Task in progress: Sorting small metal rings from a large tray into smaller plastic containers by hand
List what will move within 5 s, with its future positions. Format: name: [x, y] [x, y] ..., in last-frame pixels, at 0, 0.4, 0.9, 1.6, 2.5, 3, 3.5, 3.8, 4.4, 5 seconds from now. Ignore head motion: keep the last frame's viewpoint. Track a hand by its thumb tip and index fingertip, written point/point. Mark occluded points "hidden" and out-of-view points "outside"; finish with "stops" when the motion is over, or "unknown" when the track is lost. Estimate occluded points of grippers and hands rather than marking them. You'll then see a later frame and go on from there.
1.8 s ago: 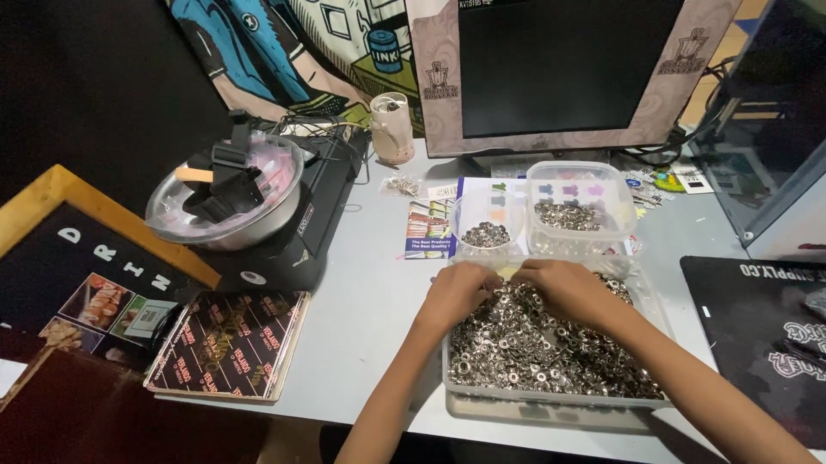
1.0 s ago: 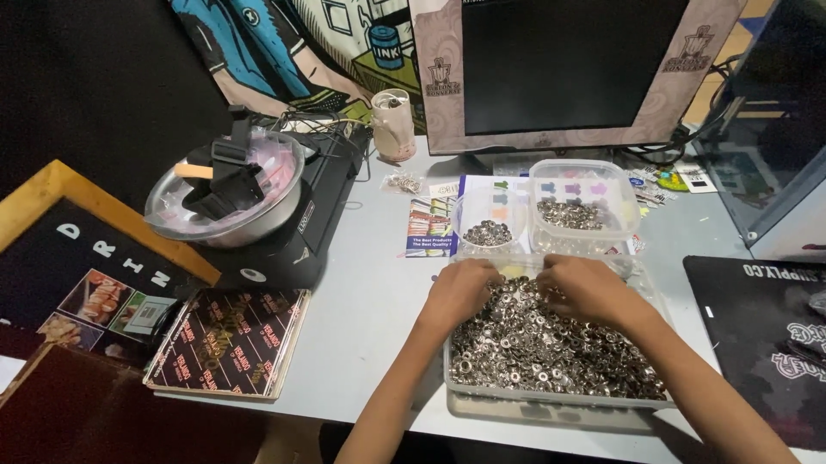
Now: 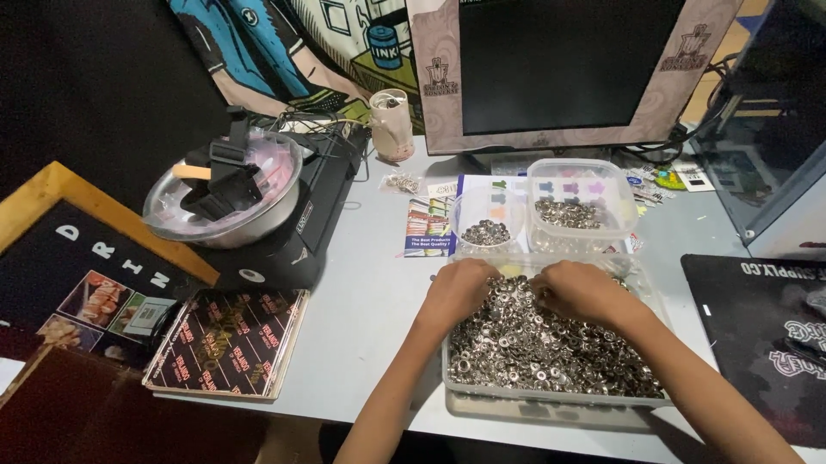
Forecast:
left hand: [478, 287]/[496, 279] [481, 289]/[492, 282] [481, 288]/[490, 286] [473, 284]/[477, 287] [482, 295]/[484, 292] [484, 286]/[493, 285] [480, 292]/[488, 289] [486, 297]/[492, 287] [488, 297]/[491, 291] [510, 292]/[511, 287]
right hand: [549, 304]/[537, 300] [529, 290]/[510, 280] [519, 288]/[508, 284] [506, 289]/[496, 277] [518, 298]/[511, 291] [515, 300]/[507, 295] [528, 264]/[514, 243] [573, 222]/[569, 208] [584, 275]/[581, 271] [549, 310]/[560, 321]

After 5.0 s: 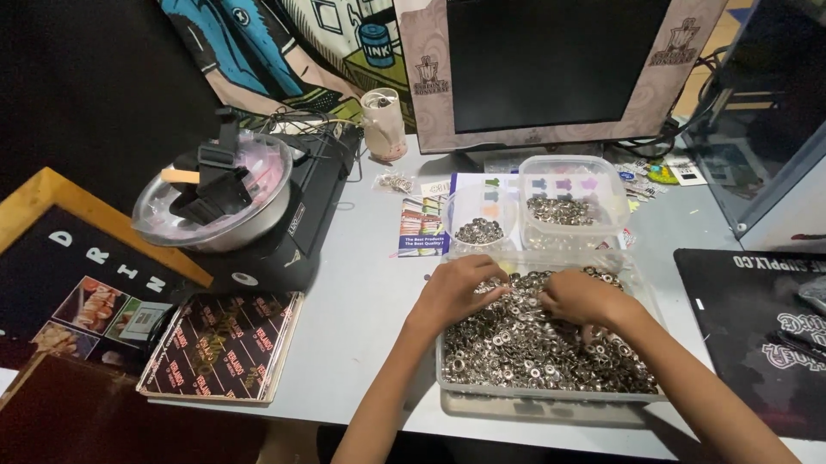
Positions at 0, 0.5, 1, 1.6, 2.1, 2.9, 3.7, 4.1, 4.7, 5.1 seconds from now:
small metal ring: hidden hidden hidden hidden hidden [510, 281] [510, 277] [564, 214] hidden hidden
left hand: [504, 289]/[504, 284] [510, 307]/[505, 302] [507, 358]/[517, 310] [484, 294]/[495, 289] [491, 296]/[500, 281] [506, 290]/[507, 281] [504, 287]/[502, 280] [506, 289]/[503, 283] [503, 283]/[502, 277] [504, 282]/[506, 274]
right hand: [543, 307]/[554, 317] [531, 292]/[533, 291] [526, 270]/[538, 277] [555, 291]/[549, 287] [525, 330]/[528, 323] [518, 282]/[507, 271] [520, 278]/[508, 272] [566, 220]/[566, 211] [518, 269]/[509, 261] [521, 276]/[510, 270]

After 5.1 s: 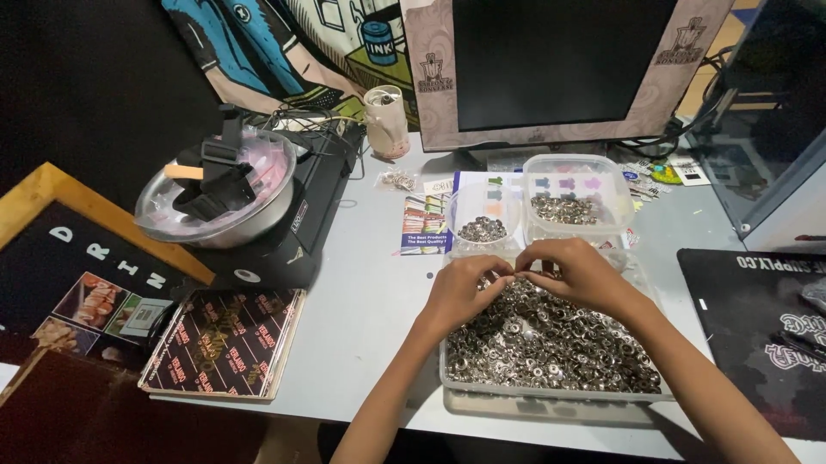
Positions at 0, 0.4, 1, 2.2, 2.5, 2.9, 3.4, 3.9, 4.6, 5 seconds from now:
large clear plastic tray of metal rings: [552, 329] [558, 332] [532, 369] [502, 399] [501, 401] [498, 399] [522, 388] [561, 355] stops
left hand: [508, 282]/[510, 274] [499, 296]/[498, 285] [483, 345]/[488, 330] [413, 331]/[439, 319] [412, 331]/[436, 317] [399, 339]/[434, 318] [419, 334]/[453, 310] [458, 300]/[488, 280] [507, 270]/[523, 272] [519, 287]/[528, 280]
right hand: [526, 276]/[514, 269] [585, 210]/[588, 209] [610, 247]/[608, 247] [576, 272]/[576, 262] [577, 272]/[577, 267] [602, 228]/[599, 222] [599, 264]/[586, 250] [576, 410]/[544, 393] [545, 349]/[526, 336] [548, 327]/[545, 329]

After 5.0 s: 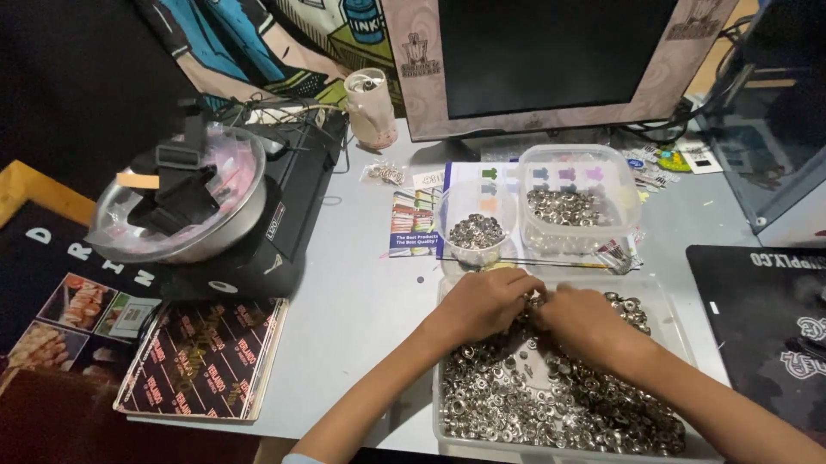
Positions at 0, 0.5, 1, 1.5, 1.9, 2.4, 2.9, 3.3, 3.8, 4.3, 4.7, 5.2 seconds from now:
small metal ring: hidden hidden hidden hidden hidden [526, 275] [535, 263] [598, 206] hidden hidden hidden hidden
left hand: [520, 297]/[530, 289] [524, 295]/[529, 293] [520, 295]/[525, 295] [517, 296]/[525, 295] [521, 305]/[534, 298] [524, 279]/[528, 263] [524, 286]/[522, 283] [519, 292]/[518, 289] [513, 285]/[511, 282] [517, 300]/[513, 298] [509, 309]/[514, 299] [501, 313]/[510, 304]
right hand: [552, 336]/[548, 338] [547, 383]/[539, 391] [552, 371]/[539, 368] [544, 380]/[533, 368] [544, 368]/[536, 354] [530, 286]/[526, 281] [543, 268]/[536, 261] [605, 211]/[602, 207] [605, 210]/[607, 207] [539, 378]/[531, 376] [554, 319]/[547, 310] [547, 353]/[544, 344]

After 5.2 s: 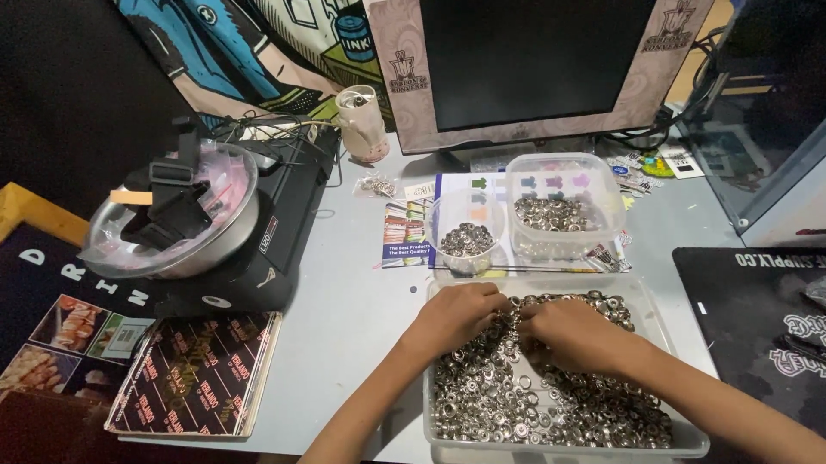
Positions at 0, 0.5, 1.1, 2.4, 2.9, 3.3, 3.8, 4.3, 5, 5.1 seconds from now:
left hand: [488, 320]/[497, 311] [499, 322]/[505, 312] [510, 305]/[510, 301] [498, 327]/[505, 318] [498, 322]/[505, 311] [497, 322]/[507, 310] [496, 322]/[503, 311] [499, 327]/[505, 314] [505, 320]/[508, 311] [505, 320]/[508, 311]
right hand: [534, 358]/[531, 349] [539, 363]/[526, 345] [524, 310]/[522, 301] [560, 332]/[559, 326] [555, 374]/[543, 366] [564, 366]/[580, 373] [545, 337]/[531, 332] [542, 382]/[543, 384] [550, 381]/[549, 387] [550, 382]/[543, 384]

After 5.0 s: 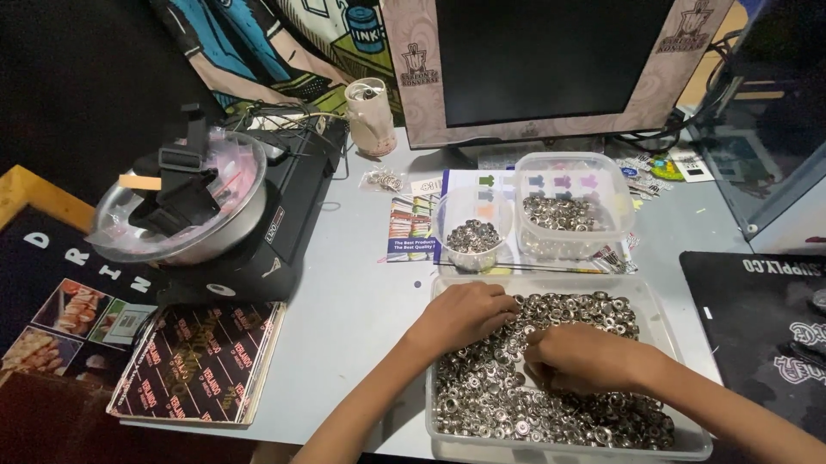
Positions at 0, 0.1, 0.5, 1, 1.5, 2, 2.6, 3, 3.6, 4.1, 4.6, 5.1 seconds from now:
left hand: [510, 318]/[514, 310] [510, 318]/[513, 309] [506, 320]/[515, 310] [506, 324]/[508, 318] [494, 323]/[499, 317] [504, 313]/[510, 299] [515, 304]/[518, 293] [513, 304]/[517, 294] [509, 318]/[509, 311] [503, 323]/[508, 313] [502, 322]/[509, 314] [493, 319]/[508, 309]
right hand: [554, 381]/[552, 387] [554, 382]/[546, 383] [547, 381]/[544, 389] [589, 226]/[579, 210] [548, 272]/[535, 267] [533, 306]/[516, 288] [528, 300]/[517, 285] [559, 263]/[547, 259] [557, 291]/[547, 289] [554, 331]/[543, 326] [550, 335]/[536, 330] [547, 333]/[540, 331]

